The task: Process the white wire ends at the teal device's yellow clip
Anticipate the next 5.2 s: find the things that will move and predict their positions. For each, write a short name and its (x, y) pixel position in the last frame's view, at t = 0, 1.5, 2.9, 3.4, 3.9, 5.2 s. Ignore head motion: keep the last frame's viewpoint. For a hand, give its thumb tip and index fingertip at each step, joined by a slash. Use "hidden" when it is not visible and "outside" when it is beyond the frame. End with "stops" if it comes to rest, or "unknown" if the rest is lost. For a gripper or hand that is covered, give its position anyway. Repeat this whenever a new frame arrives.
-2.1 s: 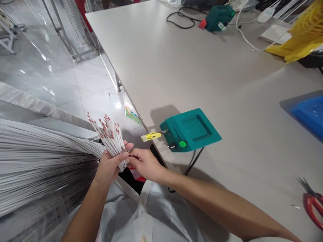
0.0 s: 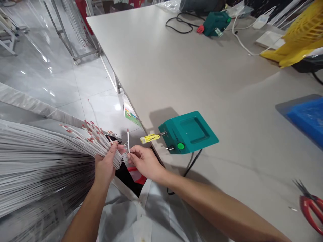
bundle of white wires with red tips: (101, 147) (106, 153) (109, 157) (101, 154) (108, 154) (117, 147)
left hand: (117, 143)/(117, 143) (126, 157)/(126, 156) (129, 164)/(130, 163) (122, 164)/(122, 167) (129, 160)/(129, 160) (135, 153)/(132, 144)
right hand: (129, 154)/(127, 157) (137, 151)/(135, 155) (136, 163)/(130, 159) (126, 163)/(125, 164) (132, 155)/(127, 158) (155, 147)/(152, 143)

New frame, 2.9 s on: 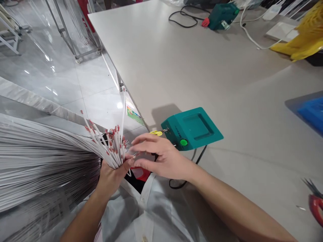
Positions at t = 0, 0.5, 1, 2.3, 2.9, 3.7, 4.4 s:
bundle of white wires with red tips: (112, 153) (104, 150) (111, 150) (119, 144) (124, 136) (125, 138) (114, 142)
left hand: (131, 160)/(132, 160) (124, 160)/(124, 163) (131, 156)/(131, 157) (137, 149)/(134, 141) (142, 141)/(136, 130) (144, 142)/(138, 133) (135, 151)/(133, 150)
right hand: (138, 159)/(132, 155) (128, 159)/(127, 159) (134, 151)/(130, 154) (157, 143)/(154, 140) (162, 134)/(161, 135) (155, 143)/(149, 126) (142, 152)/(135, 148)

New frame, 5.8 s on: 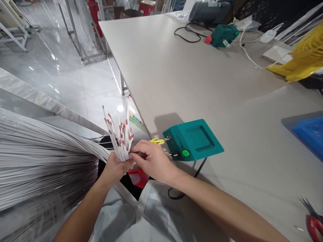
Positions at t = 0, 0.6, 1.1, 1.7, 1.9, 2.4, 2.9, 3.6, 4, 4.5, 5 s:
bundle of white wires with red tips: (120, 146) (117, 146) (120, 147) (106, 145) (110, 145) (122, 148) (119, 150) (118, 150) (112, 151) (115, 153) (117, 152)
left hand: (139, 159)/(135, 141) (136, 160)/(136, 150) (138, 162)/(136, 155) (122, 146)/(121, 143) (129, 149)/(130, 146) (142, 156)/(141, 157) (136, 154)/(137, 154) (134, 157)/(135, 160) (128, 164)/(128, 169) (134, 158)/(133, 156) (133, 160)/(134, 161)
right hand: (132, 154)/(129, 158) (136, 154)/(137, 159) (133, 157)/(130, 160) (142, 151)/(141, 158) (145, 152)/(144, 157) (143, 153)/(141, 154) (143, 148)/(139, 155) (145, 156)/(138, 156) (134, 164)/(134, 165) (136, 152)/(135, 155) (138, 154)/(134, 158)

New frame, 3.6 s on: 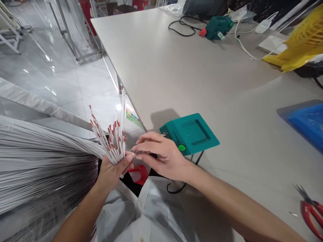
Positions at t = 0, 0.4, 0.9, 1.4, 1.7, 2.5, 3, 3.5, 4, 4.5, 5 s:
bundle of white wires with red tips: (114, 149) (107, 151) (112, 151) (113, 151) (116, 153) (122, 153) (121, 143) (123, 138) (126, 138) (121, 142) (113, 148)
left hand: (131, 155)/(132, 158) (124, 162)/(125, 167) (131, 156)/(130, 154) (130, 158)/(131, 158) (132, 159)/(133, 161) (140, 164)/(138, 167) (137, 148)/(133, 137) (141, 144)/(137, 133) (143, 145)/(139, 136) (137, 149)/(135, 143) (131, 159)/(129, 157)
right hand: (141, 153)/(134, 153) (129, 161)/(129, 162) (132, 149)/(132, 153) (134, 152)/(131, 156) (137, 155)/(137, 157) (140, 160)/(140, 162) (161, 137)/(158, 139) (160, 136)/(160, 137) (156, 140)/(156, 134) (148, 150)/(151, 134) (135, 158)/(130, 153)

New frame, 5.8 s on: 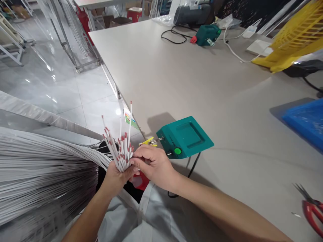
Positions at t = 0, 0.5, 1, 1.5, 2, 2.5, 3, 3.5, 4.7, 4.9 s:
bundle of white wires with red tips: (121, 156) (104, 153) (115, 157) (123, 157) (113, 152) (116, 156) (107, 156) (110, 159) (113, 159) (114, 158)
left hand: (137, 166)/(134, 169) (124, 154)/(124, 154) (136, 160)/(134, 165) (137, 168)/(135, 171) (130, 159)/(128, 161) (133, 166)/(131, 167) (127, 167)/(126, 170) (129, 164)/(130, 166) (131, 163)/(134, 165) (131, 162)/(133, 162)
right hand: (132, 158)/(131, 161) (136, 156)/(137, 163) (137, 158)/(134, 158) (139, 165)/(139, 171) (142, 166)/(137, 164) (136, 164)/(132, 166) (127, 164)/(126, 165) (132, 158)/(130, 164) (142, 169)/(142, 171) (144, 160)/(141, 161)

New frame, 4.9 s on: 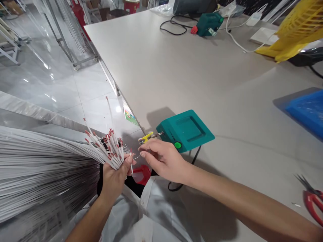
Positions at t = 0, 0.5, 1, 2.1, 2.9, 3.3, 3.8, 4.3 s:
bundle of white wires with red tips: (113, 155) (115, 151) (119, 143) (116, 147) (113, 152) (116, 152) (117, 151) (100, 149)
left hand: (130, 157)/(133, 158) (133, 153)/(132, 152) (137, 146)/(132, 135) (133, 149)/(132, 146) (132, 159)/(132, 159) (134, 158)/(133, 164) (134, 158)/(133, 161) (119, 148)/(120, 150)
right hand: (143, 155)/(140, 157) (149, 147)/(146, 143) (155, 136)/(156, 137) (144, 150)/(144, 133) (135, 155)/(135, 161) (131, 154)/(128, 155) (133, 149)/(136, 154) (139, 148)/(141, 153)

